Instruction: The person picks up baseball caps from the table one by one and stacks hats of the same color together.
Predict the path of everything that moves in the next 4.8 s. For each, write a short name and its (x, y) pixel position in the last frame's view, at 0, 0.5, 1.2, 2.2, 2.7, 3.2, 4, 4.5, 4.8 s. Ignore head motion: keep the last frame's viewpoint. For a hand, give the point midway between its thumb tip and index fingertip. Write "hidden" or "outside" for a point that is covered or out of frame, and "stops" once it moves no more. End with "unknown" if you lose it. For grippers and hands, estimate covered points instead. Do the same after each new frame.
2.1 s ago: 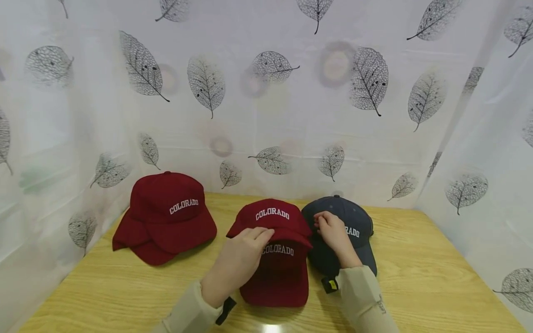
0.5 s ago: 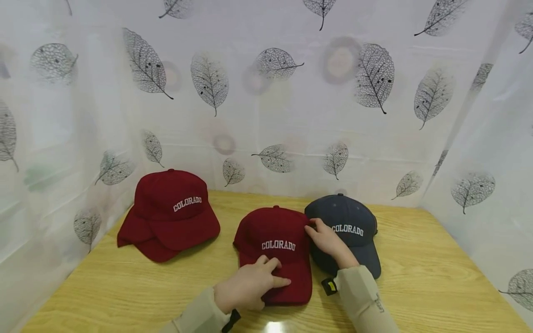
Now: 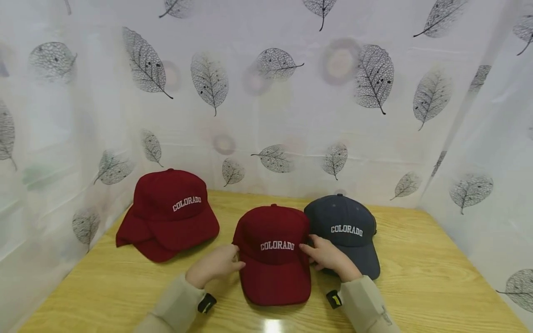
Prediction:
red Colorado baseball cap: (273, 253) (269, 252) (268, 252) (268, 249) (268, 256) (267, 265) (268, 274) stops
left hand: (242, 266) (242, 257) (242, 251) (228, 233) (232, 236) (234, 230) (240, 230) (245, 232) (240, 229)
right hand: (304, 241) (296, 251) (294, 252) (302, 227) (299, 230) (298, 230) (294, 230) (298, 228) (299, 225)

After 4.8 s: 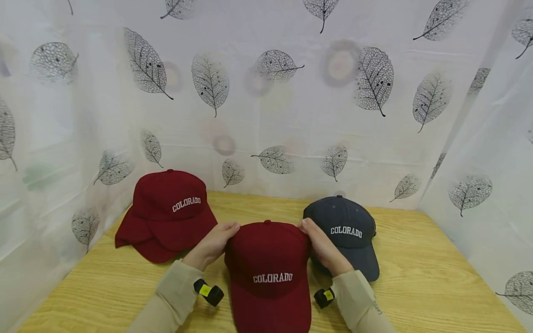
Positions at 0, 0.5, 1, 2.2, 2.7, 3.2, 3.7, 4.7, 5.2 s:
red Colorado baseball cap: (269, 278) (269, 278) (272, 276) (272, 275) (270, 273) (270, 273) (270, 274) (261, 245) (261, 245)
left hand: (240, 230) (243, 232) (241, 232) (237, 248) (235, 243) (231, 255) (234, 281) (231, 255) (230, 254)
right hand: (298, 226) (297, 233) (298, 230) (303, 245) (303, 244) (305, 256) (301, 281) (288, 263) (289, 265)

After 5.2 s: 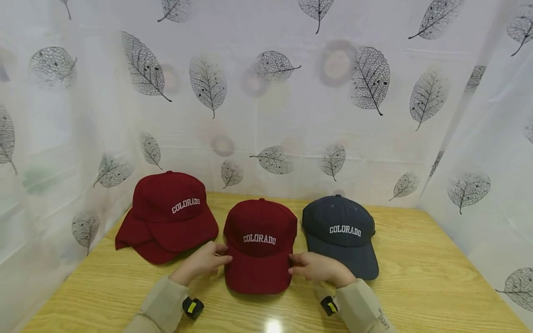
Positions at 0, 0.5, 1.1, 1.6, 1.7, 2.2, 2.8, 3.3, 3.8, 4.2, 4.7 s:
red Colorado baseball cap: (174, 209) (174, 209) (174, 209) (174, 209) (173, 210) (173, 204) (174, 195) (199, 183) (238, 189) (264, 192) (261, 202)
left hand: (230, 255) (231, 257) (221, 243) (197, 239) (195, 240) (195, 227) (178, 210) (176, 204) (195, 212) (230, 206) (251, 213)

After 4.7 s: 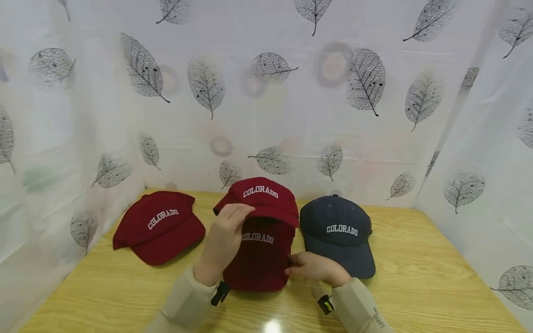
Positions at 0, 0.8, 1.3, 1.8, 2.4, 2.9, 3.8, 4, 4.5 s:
red Colorado baseball cap: (258, 202) (259, 226) (258, 232) (258, 238) stops
left hand: (249, 213) (257, 251) (250, 266) (245, 275) (244, 276) (241, 272) (233, 263) stops

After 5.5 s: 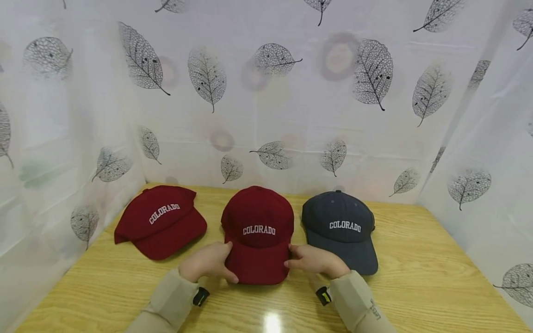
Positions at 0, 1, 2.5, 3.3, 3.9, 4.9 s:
red Colorado baseball cap: (161, 220) (161, 220) (160, 219) (160, 215) (189, 197) (245, 187)
left hand: (235, 263) (225, 245) (188, 236) (184, 208) (182, 198) (214, 201)

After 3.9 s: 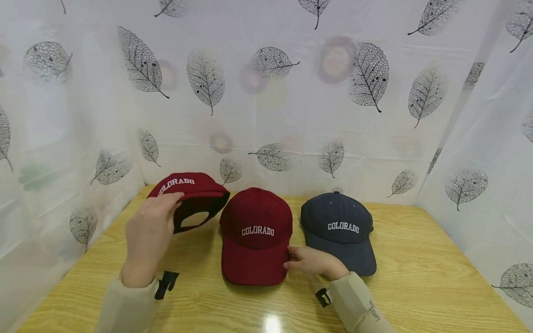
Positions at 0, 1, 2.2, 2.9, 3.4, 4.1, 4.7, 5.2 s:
red Colorado baseball cap: (187, 198) (242, 186) (256, 189) (258, 213) (257, 225) (257, 232) stops
left hand: (180, 199) (212, 201) (254, 200) (258, 239) (257, 262) (255, 277) (254, 276) (226, 261)

